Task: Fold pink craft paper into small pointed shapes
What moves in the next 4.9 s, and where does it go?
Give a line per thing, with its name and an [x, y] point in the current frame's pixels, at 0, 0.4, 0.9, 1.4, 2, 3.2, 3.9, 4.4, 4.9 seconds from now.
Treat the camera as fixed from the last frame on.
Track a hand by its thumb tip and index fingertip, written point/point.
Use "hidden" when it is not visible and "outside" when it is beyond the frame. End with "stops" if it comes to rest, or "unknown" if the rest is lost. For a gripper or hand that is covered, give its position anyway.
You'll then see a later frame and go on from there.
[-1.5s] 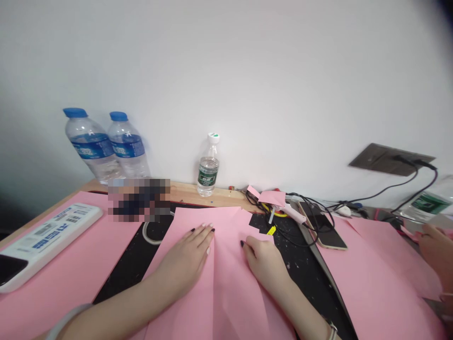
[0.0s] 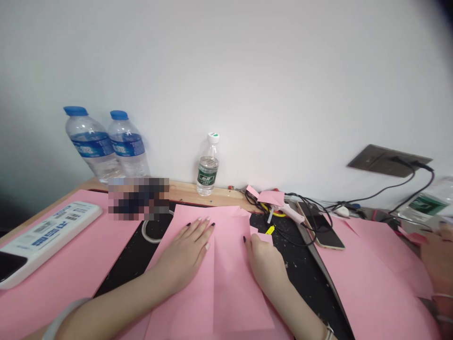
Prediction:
pink paper piece with diagonal creases: [239, 274] [238, 272] [243, 250] [243, 252] [255, 234] [208, 266] [210, 261] [238, 223] [239, 221]
pink rectangular paper piece: [187, 283] [187, 282] [196, 264] [196, 264] [198, 265] [189, 274] stops
left hand: [207, 244]/[216, 227] [206, 244]/[216, 227] [210, 245]/[217, 226] [209, 249]/[216, 229] [204, 238]/[210, 218] [206, 227]/[215, 219] [208, 230]/[214, 214] [213, 247]/[222, 236] [205, 229]/[209, 211]
right hand: [250, 240]/[251, 248] [254, 240]/[255, 252] [252, 231]/[259, 244] [259, 241]/[260, 249] [270, 225]/[277, 241] [225, 259]/[236, 265] [225, 257]/[231, 263] [252, 236]/[254, 244] [252, 230]/[260, 239]

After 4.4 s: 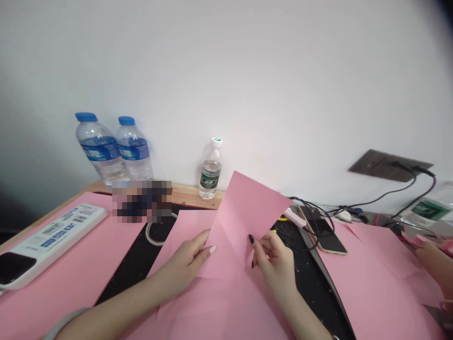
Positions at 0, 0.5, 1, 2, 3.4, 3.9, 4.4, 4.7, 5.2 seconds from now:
pink paper piece with diagonal creases: [241, 227] [242, 224] [238, 226] [226, 241] [226, 243] [225, 246] [223, 239] [219, 260] [208, 274]
left hand: [216, 251]/[225, 240] [209, 232]/[212, 214] [208, 234]/[214, 224] [210, 245]/[216, 241] [206, 240]/[209, 235] [202, 237]/[214, 222] [204, 229]/[211, 220] [203, 240]/[210, 219] [212, 243]/[218, 247]
right hand: [254, 240]/[256, 248] [255, 234]/[262, 242] [255, 233]/[256, 232] [259, 236]/[264, 230] [258, 235]/[251, 228] [258, 233]/[251, 226] [257, 234]/[255, 237] [256, 240]/[257, 246] [246, 242]/[250, 246]

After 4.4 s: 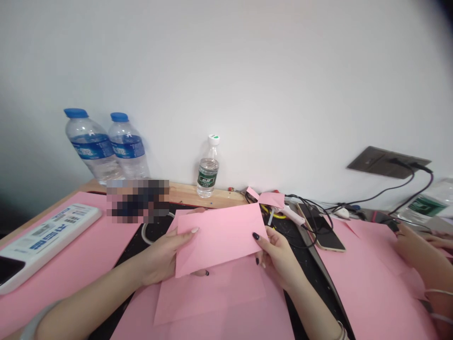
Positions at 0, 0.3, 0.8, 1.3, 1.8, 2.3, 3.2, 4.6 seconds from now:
pink paper piece with diagonal creases: [221, 238] [216, 260] [205, 275] [231, 280] [236, 285] [236, 288] [236, 288] [235, 293]
left hand: [201, 229]/[209, 219] [200, 240]/[208, 218] [209, 243]/[216, 247] [211, 252]/[202, 265] [216, 268]/[226, 251] [214, 268]/[220, 246] [210, 256]/[222, 241] [213, 270]/[221, 241]
right hand: [256, 233]/[253, 236] [254, 239]/[255, 244] [244, 241]/[249, 245] [251, 236]/[258, 247] [247, 243]/[238, 240] [234, 268]/[218, 252] [228, 272]/[214, 261] [227, 277]/[215, 278]

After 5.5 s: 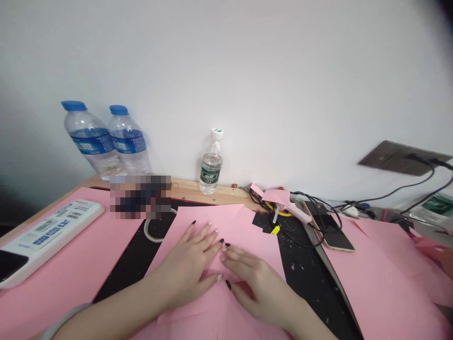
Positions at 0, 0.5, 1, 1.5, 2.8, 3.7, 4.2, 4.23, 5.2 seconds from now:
pink paper piece with diagonal creases: [239, 293] [240, 299] [240, 295] [241, 295] [236, 294] [239, 285] [231, 267] [230, 266] [231, 259]
left hand: [219, 273]/[226, 243] [219, 274]/[225, 242] [219, 277]/[223, 243] [218, 276]/[225, 244] [212, 230]/[218, 233] [222, 259]/[223, 220] [221, 257]/[225, 233] [220, 256]/[224, 233] [218, 247]/[223, 230]
right hand: [235, 282]/[217, 262] [226, 281]/[226, 245] [256, 297]/[251, 270] [237, 259]/[242, 257] [233, 252]/[239, 261] [243, 243]/[247, 236] [242, 247]/[240, 239] [242, 248]/[240, 238] [248, 249]/[244, 239]

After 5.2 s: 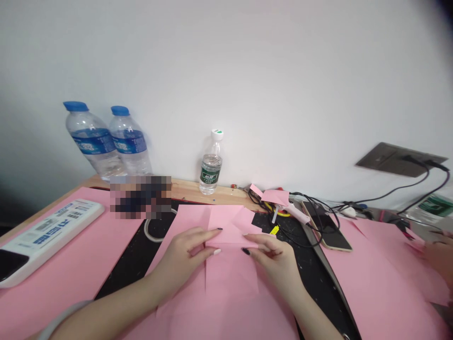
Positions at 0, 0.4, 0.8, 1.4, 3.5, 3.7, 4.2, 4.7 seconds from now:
pink paper piece with diagonal creases: [231, 259] [232, 262] [229, 273] [229, 274] [223, 297] [221, 297] [224, 300] [224, 300]
left hand: [218, 247]/[223, 230] [221, 257]/[225, 243] [220, 246]/[231, 241] [221, 247]/[228, 240] [225, 266]/[225, 265] [224, 267]/[225, 265] [225, 262]/[223, 271] [225, 263]/[226, 273]
right hand: [247, 249]/[244, 238] [248, 251]/[248, 243] [248, 245]/[246, 244] [241, 247]/[243, 249] [234, 259]/[241, 271] [231, 260]/[237, 271] [231, 260]/[239, 271] [233, 264]/[234, 274]

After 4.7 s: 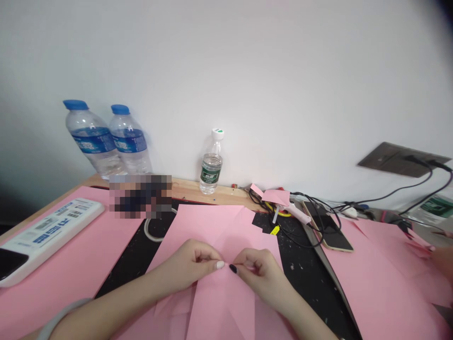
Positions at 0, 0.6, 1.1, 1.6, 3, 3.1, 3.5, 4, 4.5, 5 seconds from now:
pink paper piece with diagonal creases: [224, 300] [245, 286] [227, 297] [214, 271] [235, 265] [237, 267] [229, 262] [228, 244] [230, 239] [227, 244]
pink rectangular paper piece: [188, 270] [188, 270] [188, 270] [191, 249] stops
left hand: [225, 264]/[227, 273] [212, 234]/[212, 240] [223, 259]/[224, 271] [209, 237]/[204, 252] [217, 253]/[219, 220] [215, 251]/[219, 221] [214, 245]/[220, 247] [219, 244]/[228, 240] [216, 242]/[209, 211] [216, 249]/[221, 233]
right hand: [233, 264]/[235, 275] [249, 247]/[253, 259] [231, 258]/[228, 266] [250, 240]/[250, 249] [252, 237]/[248, 235] [250, 240]/[246, 237] [255, 241]/[242, 239] [245, 241]/[245, 236] [247, 242]/[246, 233] [242, 251]/[243, 231]

